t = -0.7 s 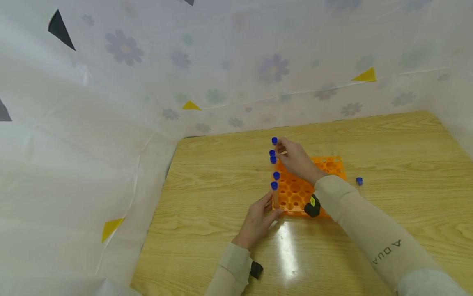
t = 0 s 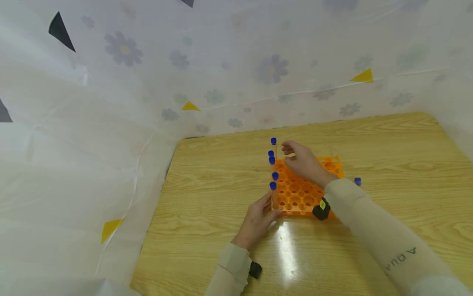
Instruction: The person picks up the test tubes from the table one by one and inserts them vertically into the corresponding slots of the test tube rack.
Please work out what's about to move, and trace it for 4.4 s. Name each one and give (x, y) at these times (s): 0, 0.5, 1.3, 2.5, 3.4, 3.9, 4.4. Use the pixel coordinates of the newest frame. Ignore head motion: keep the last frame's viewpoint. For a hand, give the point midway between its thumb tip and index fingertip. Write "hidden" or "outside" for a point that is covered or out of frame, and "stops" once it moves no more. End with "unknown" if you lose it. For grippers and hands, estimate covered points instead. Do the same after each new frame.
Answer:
clear test tube with blue cap: (359, 186) (359, 186) hidden (361, 191) (363, 182) (359, 175) (338, 169)

